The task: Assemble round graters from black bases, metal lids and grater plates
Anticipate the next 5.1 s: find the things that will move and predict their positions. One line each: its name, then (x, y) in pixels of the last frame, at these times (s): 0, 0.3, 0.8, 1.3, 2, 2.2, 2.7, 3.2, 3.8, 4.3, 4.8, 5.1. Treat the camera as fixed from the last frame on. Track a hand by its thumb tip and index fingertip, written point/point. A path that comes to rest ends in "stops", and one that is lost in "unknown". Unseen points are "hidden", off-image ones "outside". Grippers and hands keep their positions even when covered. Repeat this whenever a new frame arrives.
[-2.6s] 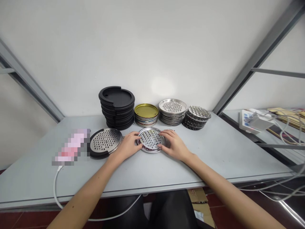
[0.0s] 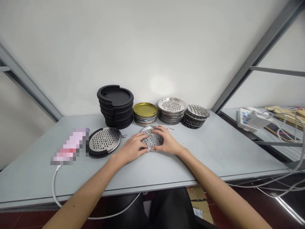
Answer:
round metal lid with grater plate insert: (151, 138) (151, 138) (151, 138) (150, 138) (152, 137) (154, 135) (155, 131) (154, 138) stops
left hand: (148, 150)/(149, 150) (148, 150)/(149, 150) (148, 150)/(149, 150) (149, 150)/(150, 150) (148, 149)/(150, 148) (147, 143)/(149, 143) (144, 141)/(148, 140) (147, 148)/(148, 146) (145, 146)/(147, 144) stops
right hand: (152, 150)/(151, 133) (152, 150)/(151, 133) (152, 149)/(151, 133) (152, 148)/(152, 127) (163, 135)/(161, 126) (167, 144)/(164, 133) (171, 137)/(167, 136) (170, 143)/(164, 141) (173, 133)/(170, 134) (182, 124)/(176, 130) (182, 126)/(180, 129) (180, 128)/(178, 128)

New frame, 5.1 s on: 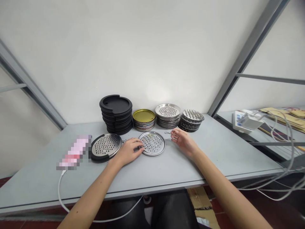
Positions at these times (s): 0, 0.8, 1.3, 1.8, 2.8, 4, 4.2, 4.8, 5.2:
silver perforated metal lid: (168, 111) (168, 111) (167, 110) (167, 110) (167, 110) (167, 110) (167, 110) (166, 105) (169, 103)
left hand: (143, 148)/(145, 147) (143, 148)/(145, 147) (142, 147)/(144, 147) (136, 139)/(145, 137) (129, 127)/(156, 124) (119, 121)/(139, 121) (118, 122)/(138, 121) (120, 122)/(138, 123) (124, 124)/(138, 125)
right hand: (175, 131)/(173, 131) (170, 120)/(168, 116) (171, 116)/(170, 118) (171, 117)/(170, 117) (148, 163)/(146, 141) (172, 118)/(170, 114) (172, 117)/(170, 118) (173, 111)/(170, 113) (174, 110)/(171, 111)

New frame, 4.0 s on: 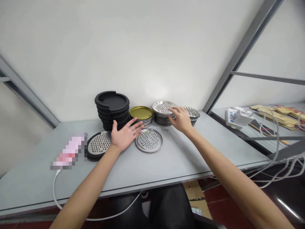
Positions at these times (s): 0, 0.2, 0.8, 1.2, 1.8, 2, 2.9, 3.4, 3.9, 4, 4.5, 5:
silver perforated metal lid: (164, 107) (165, 107) (164, 102) (167, 100) (149, 119) (150, 126) (150, 137) (149, 140) (150, 140) (149, 140) (149, 134) (151, 134)
left hand: (116, 119)/(137, 118) (116, 119)/(135, 119) (117, 120)/(136, 121) (122, 121)/(136, 123) (129, 125)/(131, 120) (142, 138)/(135, 120) (147, 153)/(139, 130) (148, 154)/(139, 134) (148, 154)/(140, 135) (149, 154)/(141, 136) (140, 137)/(140, 136) (143, 141)/(144, 135)
right hand: (169, 115)/(167, 111) (169, 114)/(168, 115) (170, 108)/(168, 110) (172, 107)/(168, 108) (164, 120)/(161, 118) (164, 123)/(160, 122) (161, 136)/(158, 131) (159, 139)/(157, 132) (159, 140)/(156, 132) (159, 139)/(156, 132) (161, 137)/(159, 131) (161, 137)/(160, 130)

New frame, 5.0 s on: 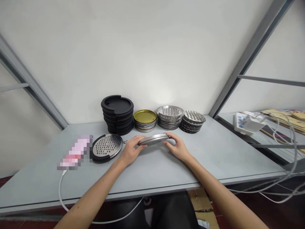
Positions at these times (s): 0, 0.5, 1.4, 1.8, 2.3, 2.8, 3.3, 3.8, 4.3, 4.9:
round metal lid with grater plate insert: (154, 141) (155, 140) (154, 139) (156, 140) (167, 138) hidden hidden hidden hidden hidden
silver perforated metal lid: (154, 137) (155, 138) (155, 136) (156, 136) (167, 136) (160, 141) (160, 141) (160, 141) (160, 140) (162, 137)
round black plastic base: (117, 104) (117, 104) (117, 104) (117, 104) (117, 104) (117, 104) (117, 103) (110, 103) (106, 94) (145, 145)
left hand: (146, 144)/(147, 138) (142, 142)/(145, 136) (141, 141)/(143, 135) (144, 144)/(145, 134) (142, 143)/(145, 138) (112, 113)/(114, 103) (109, 111)/(113, 108) (104, 109)/(108, 107) (101, 106)/(106, 101) (138, 158)/(146, 153)
right hand: (164, 140)/(163, 133) (168, 140)/(166, 134) (166, 140)/(165, 134) (170, 139)/(166, 134) (171, 141)/(169, 136) (168, 153)/(158, 146) (165, 153)/(159, 149) (163, 152)/(159, 149) (159, 155)/(158, 143) (163, 149)/(159, 139)

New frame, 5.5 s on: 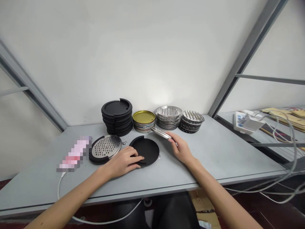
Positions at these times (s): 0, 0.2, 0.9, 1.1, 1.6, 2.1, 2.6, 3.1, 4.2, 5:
silver perforated metal lid: (163, 134) (159, 136) (155, 142) (155, 142) (162, 135) (156, 140) (164, 132) (158, 136) (153, 145) (151, 147)
round black plastic base: (144, 151) (144, 148) (144, 147) (144, 147) (142, 140) (126, 127) (137, 134) (145, 147) (145, 147) (147, 149)
left hand: (140, 165)/(145, 159) (143, 163)/(146, 154) (145, 165)/(146, 142) (146, 165)/(145, 140) (139, 148)/(140, 141) (114, 134)/(117, 128) (133, 149)/(133, 143) (142, 161)/(144, 155) (143, 162)/(143, 141) (145, 163)/(145, 142)
right hand: (170, 140)/(165, 133) (167, 144)/(161, 136) (158, 157)/(153, 148) (160, 155)/(156, 141) (168, 142)/(164, 133) (164, 148)/(160, 139) (170, 138)/(167, 132) (167, 143)/(163, 135) (162, 157)/(159, 137) (159, 160)/(156, 139)

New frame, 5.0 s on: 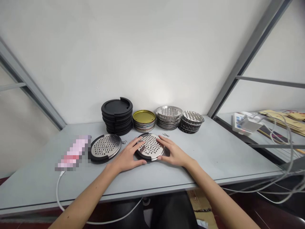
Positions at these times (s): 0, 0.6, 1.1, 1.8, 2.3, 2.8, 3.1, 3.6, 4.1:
silver perforated metal lid: (151, 146) (150, 145) (151, 141) (153, 143) (154, 141) (152, 140) (151, 139) (150, 138) (114, 139)
round black plastic base: (147, 148) (148, 147) (148, 145) (150, 146) (152, 144) (150, 143) (149, 143) (148, 142) (112, 143)
left hand: (145, 163)/(145, 141) (145, 161)/(142, 137) (143, 147)/(143, 140) (145, 155)/(146, 142) (144, 154)/(148, 143) (142, 153)/(150, 146) (142, 152)/(150, 146) (140, 152)/(148, 146) (102, 158)/(110, 150)
right hand: (159, 160)/(157, 138) (159, 158)/(157, 137) (161, 149)/(159, 135) (166, 144)/(161, 135) (167, 142)/(162, 133) (165, 143)/(164, 130) (165, 143)/(163, 131) (166, 144)/(162, 133) (165, 141)/(164, 130)

